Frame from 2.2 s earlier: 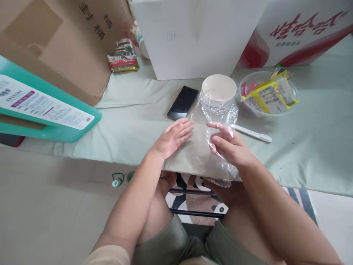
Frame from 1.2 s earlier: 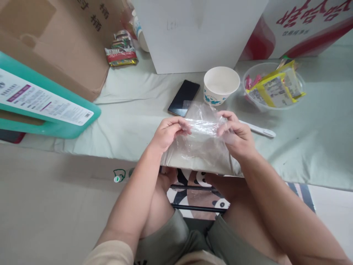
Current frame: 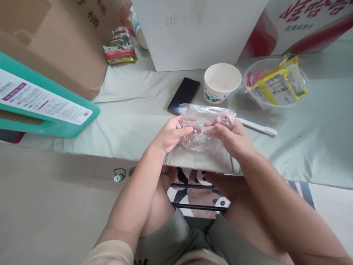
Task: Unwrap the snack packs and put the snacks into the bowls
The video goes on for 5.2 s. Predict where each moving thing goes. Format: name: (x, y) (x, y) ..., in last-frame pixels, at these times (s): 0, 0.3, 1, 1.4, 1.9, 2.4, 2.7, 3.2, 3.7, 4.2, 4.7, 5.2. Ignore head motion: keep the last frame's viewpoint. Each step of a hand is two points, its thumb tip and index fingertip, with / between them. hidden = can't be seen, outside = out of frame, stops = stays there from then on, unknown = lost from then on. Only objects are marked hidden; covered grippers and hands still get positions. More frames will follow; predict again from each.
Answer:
clear plastic wrapper: (205, 128) (201, 131) (202, 132) (201, 133) (199, 124) (217, 112) hidden hidden hidden hidden hidden hidden
bundle of red, yellow and white snack bars: (120, 54) (120, 54) (120, 54) (120, 54) (120, 54) (120, 54) (120, 54) (120, 54) (120, 54) (122, 79) (232, 123) (206, 116)
left hand: (196, 129)/(194, 118) (195, 128)/(192, 123) (189, 129)/(187, 123) (202, 133)/(203, 124) (194, 128)/(198, 119) (189, 124)/(193, 116) (181, 120)/(185, 117) (170, 118)/(170, 118) (155, 109)/(156, 114) (136, 109)/(137, 113) (202, 123)/(203, 123) (212, 108)/(215, 111)
right hand: (211, 126)/(214, 122) (207, 127)/(207, 123) (208, 132)/(211, 120) (203, 133)/(202, 131) (201, 131)/(207, 127) (207, 115)/(216, 119) (218, 79)/(219, 77) unknown

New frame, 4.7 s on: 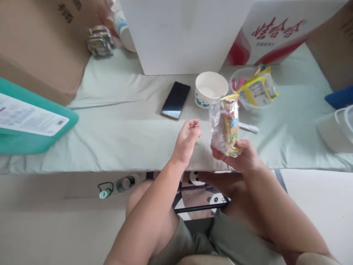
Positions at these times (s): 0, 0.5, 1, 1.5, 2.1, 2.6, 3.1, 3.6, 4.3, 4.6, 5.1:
bundle of red, yellow and white snack bars: (227, 125) (202, 119) (201, 119) (204, 121) (209, 124) (190, 118) (197, 118) (204, 128) (199, 134) (200, 137) (200, 147)
clear plastic wrapper: hidden hidden hidden hidden hidden hidden hidden hidden (176, 133) (200, 143) (197, 167)
white utility knife: (248, 127) (248, 127) (231, 124) (235, 134) (232, 145) (219, 152) (224, 124) (236, 127) stops
left hand: (201, 127)/(200, 127) (208, 112)/(209, 115) (192, 107)/(201, 113) unknown
right hand: (228, 141)/(214, 144) (225, 133)/(223, 132) (231, 126)/(227, 124) (233, 121)/(222, 131) (220, 130)/(219, 144) (207, 142)/(212, 156) (229, 128)/(224, 121) (214, 137)/(210, 125) (240, 132)/(237, 127) (222, 140)/(217, 138) (214, 161)/(208, 164)

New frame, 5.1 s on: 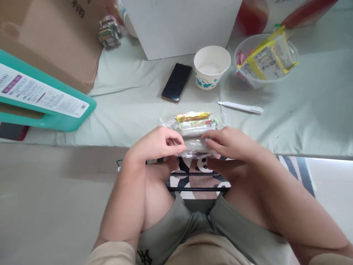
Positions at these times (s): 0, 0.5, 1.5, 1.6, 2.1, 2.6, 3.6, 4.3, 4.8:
bundle of red, yellow and white snack bars: (194, 125) (190, 124) (207, 103) (207, 104) (236, 98) outside (260, 44) stops
clear plastic wrapper: (190, 144) (171, 143) (193, 115) (193, 117) (201, 114) (203, 114) (193, 109) (196, 104) (194, 104)
small green snack packet: (277, 28) (277, 28) (277, 28) (277, 28) (277, 28) (277, 28) (277, 28) (242, 41) (287, 16)
left hand: (184, 143)/(182, 148) (171, 121)/(161, 118) (178, 89)/(174, 102) (178, 86)/(176, 101) (176, 93)/(172, 105) (176, 87)/(174, 95) (173, 85)/(170, 97) (177, 82)/(173, 94) (175, 81)/(169, 93)
right hand: (208, 140)/(205, 143) (199, 136)/(191, 126) (203, 116)/(205, 105) (202, 116)/(205, 102) (222, 99)/(225, 95) outside (268, 45)/(266, 42) (242, 47)/(250, 34) (284, 26)/(285, 21)

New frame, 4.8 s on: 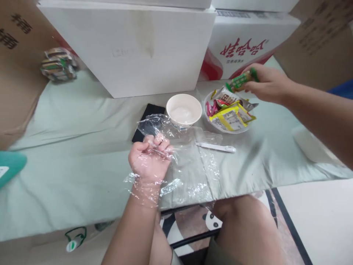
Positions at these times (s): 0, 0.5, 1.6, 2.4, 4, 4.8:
clear plastic wrapper: (176, 166) (174, 180) (187, 190) (197, 200) outside (204, 234)
small green snack packet: (241, 80) (238, 91) (241, 91) stops
left hand: (152, 146)/(146, 152) (141, 159)/(135, 167) (175, 238)/(183, 227) (156, 224)/(158, 221) (181, 258)/(201, 209) (181, 203)/(186, 207)
right hand: (241, 87)/(241, 85) (242, 88)/(240, 91) (231, 212)/(223, 216) (240, 203)/(233, 200) (234, 246)/(234, 233) (223, 210)/(226, 211)

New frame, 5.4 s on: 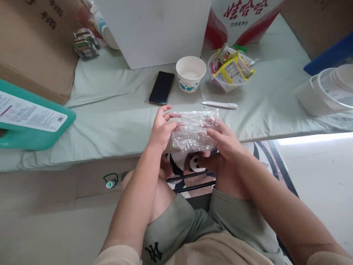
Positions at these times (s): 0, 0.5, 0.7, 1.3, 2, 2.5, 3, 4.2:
clear plastic wrapper: (195, 130) (196, 130) (200, 132) (199, 118) hidden hidden hidden hidden
left hand: (178, 123)/(172, 108) (182, 125)/(185, 122) (178, 116)/(182, 125) (195, 118)/(196, 107) (167, 105)/(168, 106) (144, 105)/(145, 111) (164, 112)/(161, 122) (123, 96)/(119, 110)
right hand: (203, 130)/(204, 124) (210, 124)/(205, 122) (217, 124)/(211, 134) (197, 122)/(201, 123) (190, 70)/(187, 68) (172, 76)/(177, 79) (179, 122)/(196, 126) (128, 101)/(145, 106)

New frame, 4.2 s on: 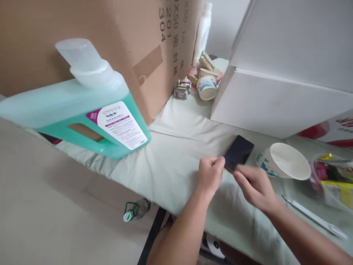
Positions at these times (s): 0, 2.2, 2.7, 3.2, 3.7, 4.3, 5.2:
white paper bowl with blue pattern: (207, 88) (207, 88) (207, 88) (263, 167) (331, 219) outside outside
left hand: (223, 159)/(214, 172) (218, 150)/(206, 167) (215, 144)/(204, 166) (234, 151)/(223, 168) outside unknown
right hand: (230, 170)/(246, 185) (185, 101)/(189, 103) (195, 123)/(183, 121) (278, 188)/(272, 186) outside outside outside

